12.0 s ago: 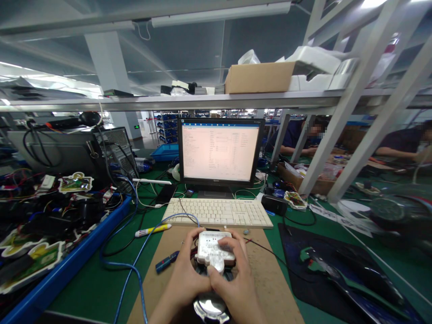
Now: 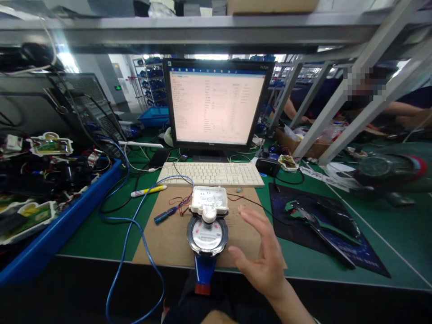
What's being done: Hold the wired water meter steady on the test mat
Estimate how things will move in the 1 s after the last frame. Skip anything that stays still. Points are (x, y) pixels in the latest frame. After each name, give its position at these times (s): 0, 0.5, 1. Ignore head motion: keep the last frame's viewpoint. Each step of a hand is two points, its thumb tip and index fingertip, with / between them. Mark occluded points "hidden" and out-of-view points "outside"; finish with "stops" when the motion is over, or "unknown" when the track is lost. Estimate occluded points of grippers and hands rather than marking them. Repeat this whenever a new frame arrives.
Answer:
left hand: (235, 306)/(236, 288) (157, 243)/(159, 235) (160, 234)/(161, 228)
right hand: (232, 244)/(242, 215) (207, 218)/(212, 191) (210, 217)/(211, 201)

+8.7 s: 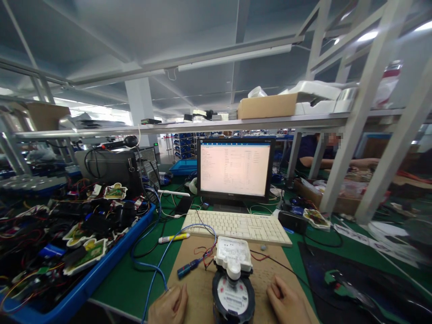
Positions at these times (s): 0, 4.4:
left hand: (185, 288)/(178, 308) outside
right hand: (270, 287)/(277, 296) (276, 283)/(290, 301)

